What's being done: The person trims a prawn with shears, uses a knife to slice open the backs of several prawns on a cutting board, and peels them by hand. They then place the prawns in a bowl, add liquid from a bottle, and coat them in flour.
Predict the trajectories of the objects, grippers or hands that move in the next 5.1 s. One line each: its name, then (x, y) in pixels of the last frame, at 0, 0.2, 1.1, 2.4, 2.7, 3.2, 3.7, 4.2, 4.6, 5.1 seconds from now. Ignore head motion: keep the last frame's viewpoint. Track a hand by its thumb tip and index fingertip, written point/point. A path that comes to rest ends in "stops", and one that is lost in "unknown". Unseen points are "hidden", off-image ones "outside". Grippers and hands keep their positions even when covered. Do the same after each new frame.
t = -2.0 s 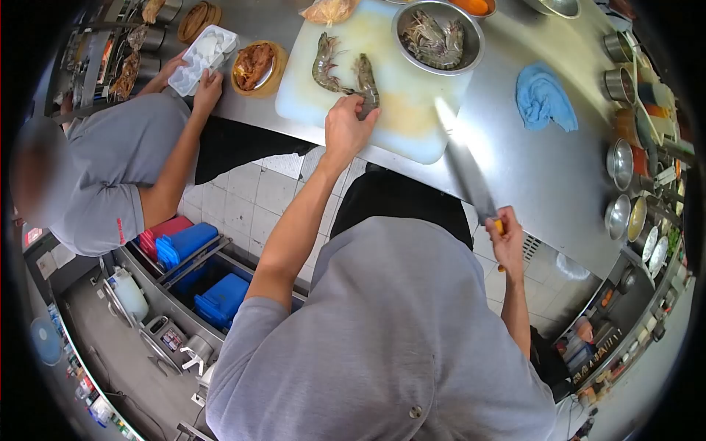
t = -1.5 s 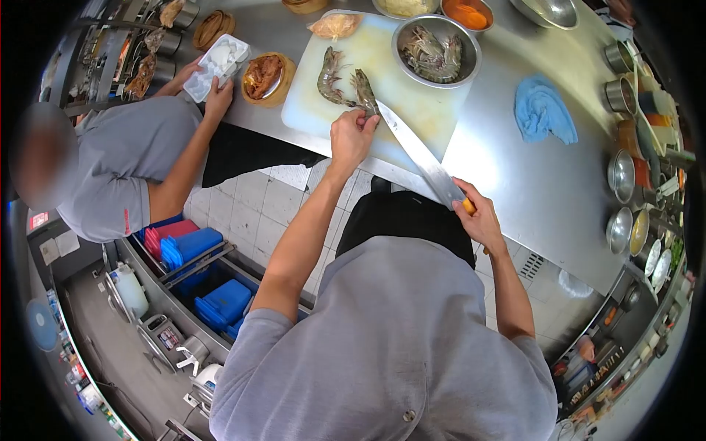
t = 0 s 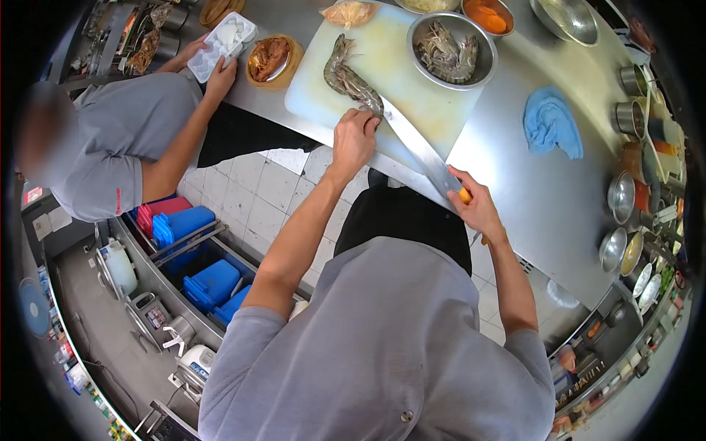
long knife with orange handle: (435, 165) (430, 163) (429, 164) (420, 173) (460, 194) (504, 151) (505, 129) stops
raw grey tiger prawn: (367, 97) (366, 95) (363, 99) (349, 105) (353, 103) (347, 105) (341, 111) stops
left hand: (375, 122)/(372, 119) (375, 120)/(373, 116) (372, 124)/(368, 117) (365, 101)/(336, 102) (361, 104)/(339, 99) (351, 112)/(331, 100) (350, 123)/(328, 109) (353, 120)/(333, 105) (342, 110)/(326, 97) (340, 109)/(321, 101)
right hand: (452, 195)/(450, 170) (447, 190)/(446, 165) (446, 190)/(444, 165) (449, 205)/(444, 178) (481, 229)/(485, 207) (505, 178)/(515, 168) (342, 118)/(351, 98) (353, 113)/(353, 91) (347, 112)/(340, 92) (391, 117)/(340, 81)

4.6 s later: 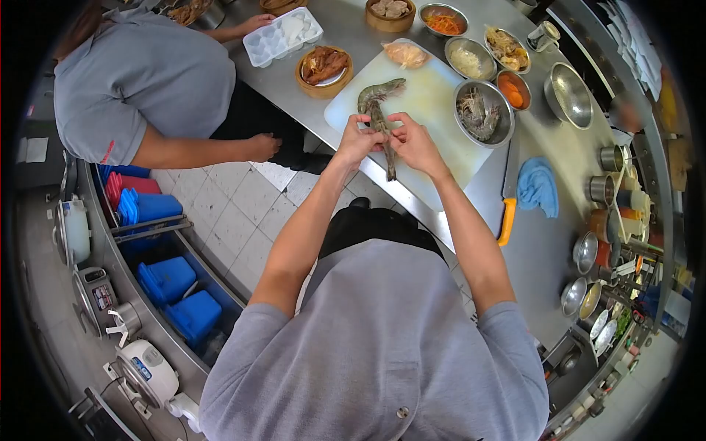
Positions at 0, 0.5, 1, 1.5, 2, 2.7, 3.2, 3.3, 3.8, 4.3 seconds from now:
long knife with orange handle: (510, 184) (510, 184) (510, 184) (510, 184) (510, 184) (511, 185) (486, 232) (462, 223) (436, 217) (437, 213)
left hand: (385, 136)/(370, 120) (380, 135)/(362, 122) (385, 137)/(366, 120) (382, 135)/(364, 120) (384, 137)/(366, 121) (387, 137)/(378, 131) stops
right hand: (394, 139)/(391, 120) (523, 153)/(510, 124) (390, 135)/(397, 130) (393, 135)/(395, 127) (389, 133)/(391, 126) (506, 218)/(522, 205) (482, 256)/(486, 247) (468, 251)/(473, 232) (446, 245)/(448, 218) (447, 243)/(452, 215)

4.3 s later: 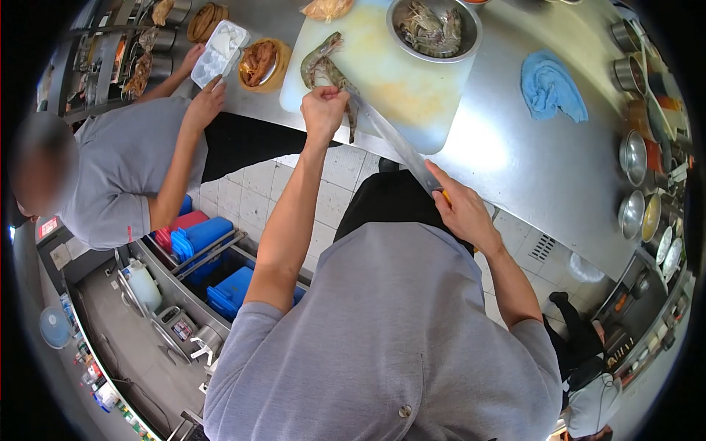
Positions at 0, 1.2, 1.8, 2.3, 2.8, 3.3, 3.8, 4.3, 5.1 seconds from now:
long knife with orange handle: (414, 162) (508, 148) (508, 109) stops
raw grey tiger prawn: (346, 94) (346, 89) (341, 92) (343, 90) (343, 88) (343, 85) (341, 87) (342, 109) (350, 108)
left hand: (345, 93)/(338, 93) (347, 92)/(327, 81) (347, 91)/(325, 81) (347, 91)/(322, 81) (343, 89)/(321, 82) (343, 88)/(321, 83) (343, 89)/(324, 83) (337, 105)/(329, 98) (347, 109)/(339, 101)
right hand: (438, 194)/(432, 159) (507, 170)/(520, 147) (351, 95)/(352, 89) (352, 85)/(357, 84) (372, 92)/(377, 96) (537, 207)/(547, 214) (587, 246)/(594, 246) (555, 85)/(556, 81) (377, 41)/outside

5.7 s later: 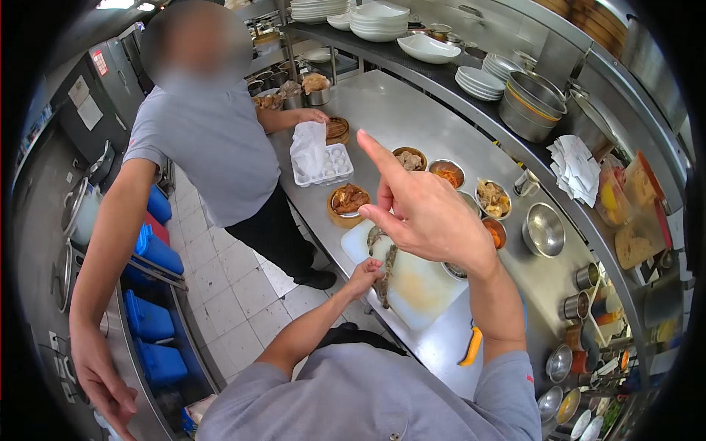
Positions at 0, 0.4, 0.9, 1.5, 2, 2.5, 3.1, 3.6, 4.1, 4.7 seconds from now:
long knife with orange handle: (475, 336) (475, 336) (475, 336) (475, 336) (475, 336) (475, 336) (475, 336) (482, 314) (483, 328) (422, 323)
raw grey tiger prawn: (385, 277) (385, 277) (383, 276) (411, 252) (406, 256) (398, 255) (447, 254) (460, 254) (460, 254) hidden
raw grey tiger prawn: (373, 235) (373, 235) (373, 235) (373, 235) (373, 235) (373, 235) (373, 235) (381, 227) (377, 231) (390, 256)
left hand: (383, 275)/(382, 265) (384, 274)/(382, 265) (378, 269)/(378, 261) (405, 244)/(411, 236) (400, 249)/(404, 239) (389, 248)/(392, 237) (444, 244)/(451, 235) (388, 233)/(388, 222) (386, 239)/(385, 229) (398, 266)/(392, 258)
right hand: (375, 211)/(372, 139) (370, 215)/(365, 128) (483, 269)/(492, 245) (502, 321)/(509, 318) (495, 276)/(501, 267) (434, 247)/(431, 211) (480, 342)/(484, 333) (471, 345)/(484, 334) (468, 344)/(471, 345) (428, 340)/(432, 325)

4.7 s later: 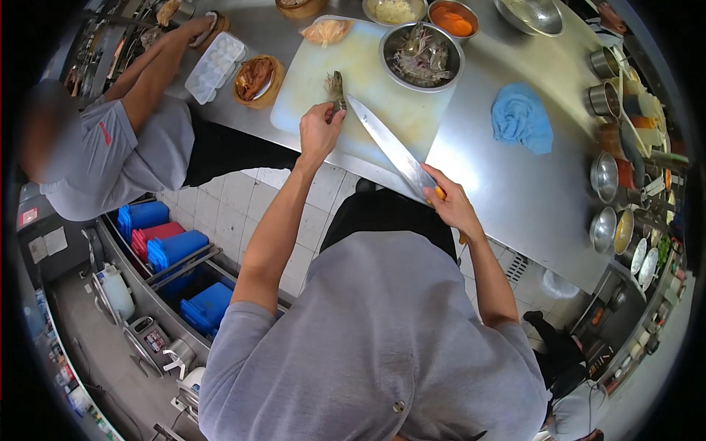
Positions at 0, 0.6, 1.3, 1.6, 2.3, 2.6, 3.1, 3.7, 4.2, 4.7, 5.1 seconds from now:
long knife with orange handle: (410, 168) (408, 164) (408, 163) (400, 161) (395, 161) (396, 166) (394, 167) (387, 172) (382, 178) (377, 173) (466, 203)
raw grey tiger prawn: (336, 101) (337, 101) (338, 101) (337, 100) (337, 102) (337, 105) (332, 103) (326, 105) (324, 107) (323, 111) (320, 112)
left hand: (343, 112)/(332, 106) (343, 110)/(333, 107) (343, 110)/(332, 106) (343, 109)/(335, 108) (339, 114)/(333, 111) (337, 119)/(333, 116) (334, 118)/(329, 116) (330, 122)/(327, 123) (331, 123)/(328, 124) (325, 104)/(297, 103) (315, 110)/(301, 104)
right hand: (427, 190)/(424, 166) (426, 186)/(422, 162) (426, 184)/(420, 160) (418, 179)/(412, 155) (410, 181)/(405, 157) (411, 185)/(408, 160) (411, 186)/(407, 162) (406, 192)/(401, 168) (400, 198)/(396, 171) (408, 206)/(398, 179) (468, 226)/(476, 209)

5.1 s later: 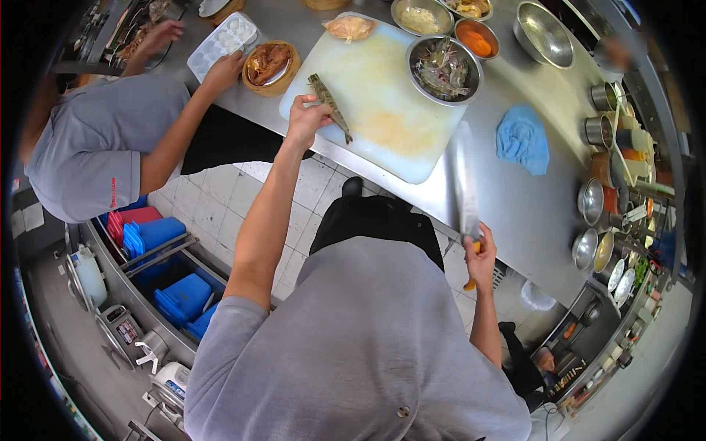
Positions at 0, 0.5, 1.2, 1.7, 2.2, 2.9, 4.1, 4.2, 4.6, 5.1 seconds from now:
long knife with orange handle: (469, 215) (476, 155) (478, 136) stops
raw grey tiger prawn: (332, 108) (335, 112) (360, 131) (360, 129) (355, 127) (358, 125) stops
left hand: (331, 106)/(315, 97) (338, 111)/(316, 101) (359, 134)/(341, 119) (357, 130)/(341, 117) (358, 127)/(341, 110) (361, 128)/(339, 113) (361, 126)/(338, 115) (361, 126)/(337, 114) (362, 127)/(337, 115) (358, 118)/(334, 112)
right hand: (466, 237)/(474, 221) (472, 184)/(476, 176) (361, 131)/(370, 110) (369, 130)/(369, 107) (369, 129)/(367, 118) (367, 120)/(369, 122) (367, 121)/(367, 119) (366, 120)/(368, 119) (374, 125)/(379, 126) (381, 129)/(385, 133)

